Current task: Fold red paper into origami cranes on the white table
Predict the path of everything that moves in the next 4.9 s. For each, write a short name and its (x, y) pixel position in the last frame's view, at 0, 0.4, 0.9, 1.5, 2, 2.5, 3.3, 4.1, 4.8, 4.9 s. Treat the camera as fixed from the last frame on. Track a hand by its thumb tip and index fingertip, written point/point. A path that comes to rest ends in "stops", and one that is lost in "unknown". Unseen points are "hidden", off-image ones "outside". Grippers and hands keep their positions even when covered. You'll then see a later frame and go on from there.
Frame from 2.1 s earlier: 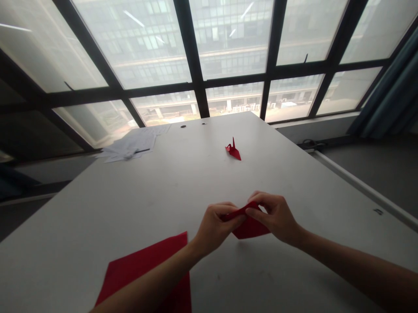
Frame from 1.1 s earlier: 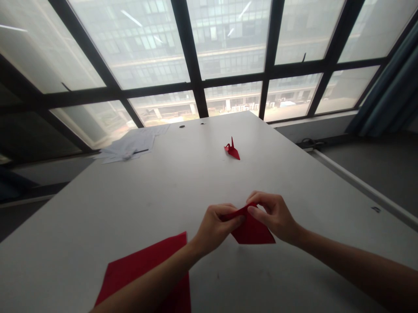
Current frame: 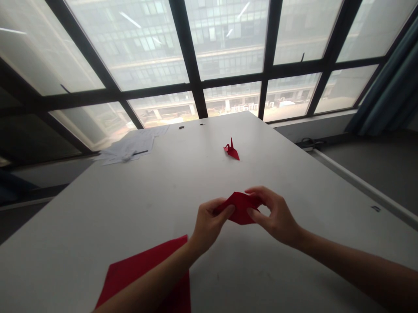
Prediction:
partly folded red paper: (241, 209) (244, 212) (244, 214) (245, 219) (241, 220) (235, 216) (237, 216) (240, 208) (240, 211) (241, 213)
left hand: (234, 206)/(237, 204) (239, 212)/(241, 205) (240, 210)/(244, 207) (244, 214)/(249, 212) (235, 203)/(237, 211) (229, 198)/(230, 201) (226, 195)/(229, 203) (236, 206)/(235, 203) (238, 210)/(239, 206) (240, 212)/(240, 206)
right hand: (249, 211)/(247, 197) (249, 210)/(240, 203) (249, 213)/(239, 207) (246, 211)/(248, 213) (242, 212)/(241, 208) (244, 209)/(244, 212) (246, 200)/(247, 206) (244, 211)/(244, 210) stops

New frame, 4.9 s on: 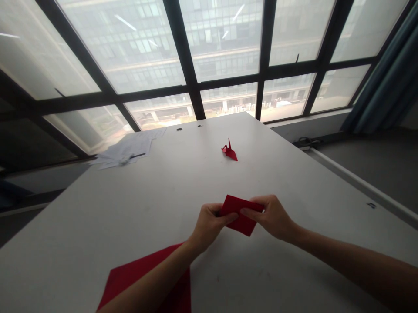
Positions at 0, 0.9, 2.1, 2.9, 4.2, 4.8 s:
partly folded red paper: (240, 215) (240, 231) (242, 212) (243, 206) (241, 221) (240, 207)
left hand: (239, 214)/(239, 208) (238, 211)/(239, 216) (242, 216)/(242, 212) (242, 214)/(244, 215) (243, 217)/(243, 215) (228, 199)/(229, 200)
right hand: (241, 211)/(241, 214) (242, 216)/(252, 224) (242, 210)/(237, 207) (245, 200)/(242, 200) (241, 211)/(241, 205) (245, 206)/(245, 201)

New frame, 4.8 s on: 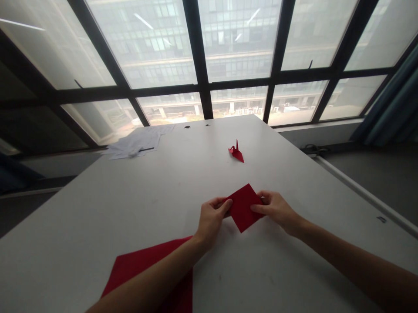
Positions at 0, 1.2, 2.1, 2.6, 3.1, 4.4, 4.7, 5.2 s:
partly folded red paper: (245, 207) (239, 205) (244, 214) (246, 217) (259, 216) (253, 218) (249, 216) (248, 215)
left hand: (234, 198)/(234, 200) (222, 191)/(227, 197) (233, 198)/(239, 205) (235, 200)/(237, 204) (237, 208)/(240, 199) (241, 222)/(245, 198) (238, 215)/(247, 208) (241, 224)/(247, 213)
right hand: (251, 206)/(250, 201) (249, 210)/(248, 210) (248, 214)/(243, 212) (249, 214)/(244, 211) (255, 204)/(252, 202) (256, 206)/(255, 208) (257, 208)/(260, 211) (257, 208)/(258, 208)

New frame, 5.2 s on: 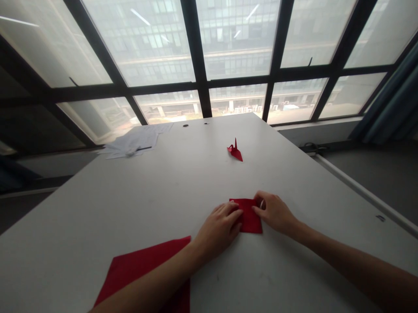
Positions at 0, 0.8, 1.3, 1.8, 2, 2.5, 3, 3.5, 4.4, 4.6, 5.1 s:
partly folded red paper: (246, 215) (244, 217) (243, 217) (244, 217) (243, 217) (245, 216) (247, 218) (250, 224) (242, 224) (241, 229) (246, 209)
left hand: (239, 224)/(245, 213) (237, 224)/(241, 212) (235, 225)/(240, 211) (236, 227)/(238, 202) (237, 227)/(238, 203) (238, 227)/(238, 204) (236, 217)/(241, 203) (240, 224)/(242, 214) (237, 202)/(239, 213) (236, 202)/(237, 213) (236, 203)/(244, 213)
right hand: (255, 207)/(256, 207) (253, 219)/(238, 214) (254, 219)/(238, 214) (253, 222)/(238, 218) (254, 221)/(237, 215) (255, 205)/(249, 200) (251, 206)/(248, 198) (255, 216)/(250, 207) (247, 208)/(251, 215) (246, 212)/(248, 218) (252, 200)/(250, 201)

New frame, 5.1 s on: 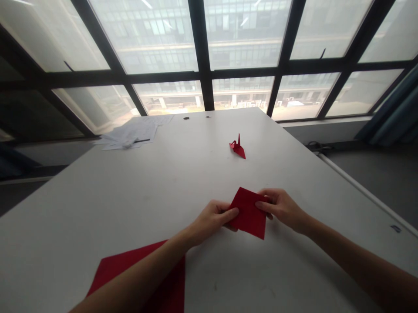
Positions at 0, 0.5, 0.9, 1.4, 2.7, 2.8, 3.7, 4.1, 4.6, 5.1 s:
partly folded red paper: (249, 212) (247, 244) (240, 215) (235, 212) (235, 213) (236, 214) (236, 219) (237, 215) (241, 202) (246, 193)
left hand: (239, 206)/(246, 217) (251, 236)/(253, 243) (246, 213)/(245, 213) (243, 213)/(244, 211) (244, 212)/(244, 212) (237, 203)/(240, 203) (224, 191)/(232, 196) (237, 201)/(243, 209) (245, 213)/(249, 220) (245, 208)/(248, 220)
right hand: (256, 203)/(253, 204) (251, 218)/(243, 203) (246, 221)/(248, 219) (247, 215)/(244, 215) (247, 213)/(247, 220) (247, 213)/(247, 220) (246, 214)/(247, 223) (248, 209)/(247, 217) (252, 201)/(251, 207) (257, 193)/(254, 198)

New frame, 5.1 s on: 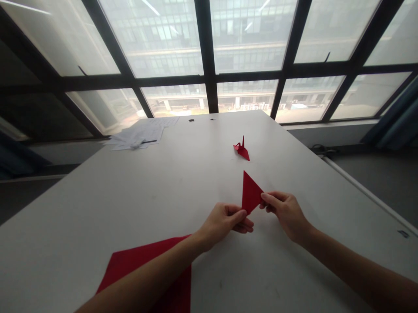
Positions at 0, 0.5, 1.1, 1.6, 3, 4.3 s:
partly folded red paper: (251, 194) (254, 190) (243, 212) (245, 221) (256, 216) (249, 218)
left hand: (250, 208)/(253, 220) (250, 211)/(249, 220) (242, 201)/(246, 210) (234, 195)/(238, 204) (245, 211)/(248, 195) (246, 227)/(251, 216)
right hand: (262, 193)/(259, 199) (265, 191)/(263, 195) (253, 207)/(252, 215) (253, 214)/(254, 222) (261, 205)/(259, 210) (260, 207)/(257, 206)

